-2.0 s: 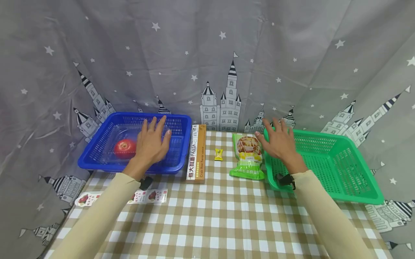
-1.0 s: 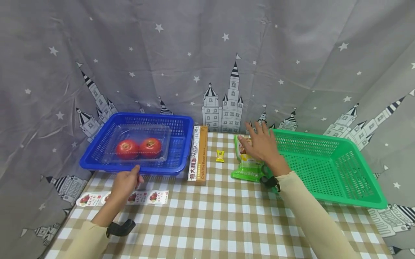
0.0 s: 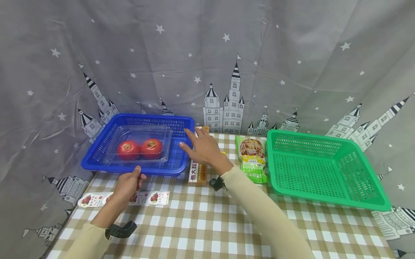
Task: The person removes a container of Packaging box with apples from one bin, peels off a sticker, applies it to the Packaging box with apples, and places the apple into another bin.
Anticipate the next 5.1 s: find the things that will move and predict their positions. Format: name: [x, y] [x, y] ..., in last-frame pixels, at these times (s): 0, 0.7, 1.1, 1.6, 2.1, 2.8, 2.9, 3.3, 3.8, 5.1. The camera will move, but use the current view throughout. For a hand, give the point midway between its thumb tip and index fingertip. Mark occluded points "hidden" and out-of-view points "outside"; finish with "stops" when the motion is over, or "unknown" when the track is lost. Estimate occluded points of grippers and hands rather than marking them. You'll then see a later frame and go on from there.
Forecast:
clear plastic box with two apples: [140, 146] [140, 146] [140, 146] [139, 146] [139, 146] [140, 145] [138, 144] [135, 137] [146, 141] [207, 195]
right hand: [175, 136] [155, 136] [152, 138] [148, 142] [151, 143] [152, 139] [152, 138] [154, 134] [172, 137] [237, 197]

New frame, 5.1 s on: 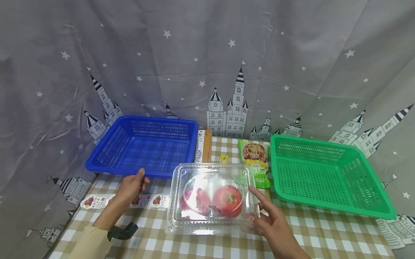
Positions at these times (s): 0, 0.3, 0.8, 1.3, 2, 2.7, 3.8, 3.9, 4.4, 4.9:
clear plastic box with two apples: [213, 198] [224, 212] [230, 219] stops
long strip of sticker backing paper: [126, 201] [126, 201] [126, 201] [123, 202] [132, 221] [154, 225] [160, 235] stops
white sticker with red fruit print: [160, 201] [160, 201] [160, 201] [163, 201] [164, 204] [182, 209] [177, 217] stops
left hand: [139, 175] [139, 175] [139, 175] [151, 194] [155, 200] [168, 202] [176, 197] [177, 198] stops
right hand: [241, 201] [251, 217] [254, 227] [253, 224] [233, 203] [179, 203] [171, 210] stops

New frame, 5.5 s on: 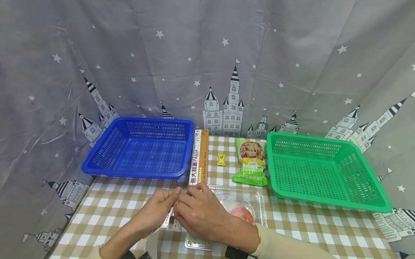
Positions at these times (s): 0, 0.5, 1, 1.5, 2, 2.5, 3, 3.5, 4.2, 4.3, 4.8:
long strip of sticker backing paper: [154, 237] [154, 236] [159, 230] [166, 225] [166, 229] [159, 238] [159, 239] [172, 228] [180, 223] [180, 223] [184, 221]
white sticker with red fruit print: [173, 219] [174, 215] [184, 209] [183, 204] [183, 206] hidden hidden hidden hidden hidden hidden
left hand: [175, 200] [169, 197] [167, 199] [177, 204] [179, 208] [179, 211] stops
right hand: [170, 210] [169, 208] [182, 202] [181, 199] [179, 210] [181, 213] stops

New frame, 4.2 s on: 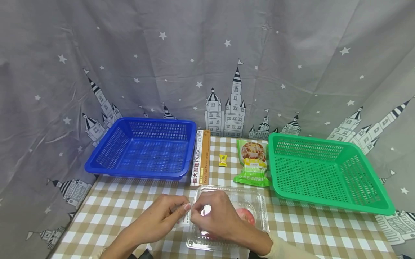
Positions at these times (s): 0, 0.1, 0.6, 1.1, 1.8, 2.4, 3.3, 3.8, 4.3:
long strip of sticker backing paper: [182, 222] [181, 222] [186, 221] [188, 220] [184, 217] [188, 217] [189, 216] [188, 214] [187, 213]

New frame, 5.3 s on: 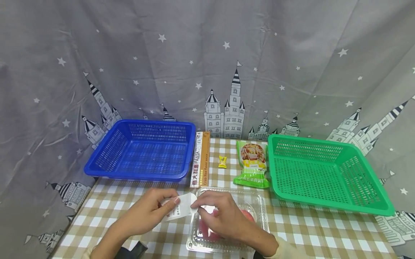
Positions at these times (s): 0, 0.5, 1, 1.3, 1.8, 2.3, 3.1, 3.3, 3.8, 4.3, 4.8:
long strip of sticker backing paper: [170, 213] [151, 203] [145, 210] [146, 211] [117, 209] [122, 203] stops
white sticker with red fruit print: [189, 201] [195, 199] [207, 202] [213, 208] [220, 207] [223, 205] [229, 216] stops
left hand: [171, 204] [152, 199] [148, 204] [147, 202] [150, 190] [174, 210] [184, 219] [184, 219] [183, 220] [188, 209] [191, 214]
right hand: [187, 207] [195, 204] [203, 199] [207, 196] [213, 194] [219, 196] [221, 200] [220, 201] stops

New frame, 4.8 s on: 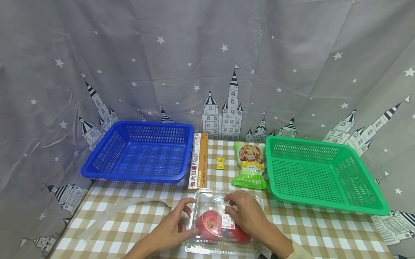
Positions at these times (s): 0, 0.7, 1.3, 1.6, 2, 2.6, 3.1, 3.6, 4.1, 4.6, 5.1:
clear plastic box with two apples: [227, 222] [227, 222] [227, 222] [227, 222] [228, 222] [228, 221] [232, 218] [246, 197] [275, 173] [303, 171] [313, 174]
white sticker with red fruit print: [228, 218] [229, 218] [229, 217] [228, 216] [228, 216] [228, 216] [232, 212] [245, 188] [277, 165] [305, 163] [315, 167]
left hand: [190, 215] [192, 219] [193, 219] [192, 220] [192, 220] [191, 222] [193, 217] [205, 193] [238, 168] [268, 162] [282, 164]
right hand: [217, 205] [218, 211] [220, 212] [230, 205] [267, 204] [299, 202] stops

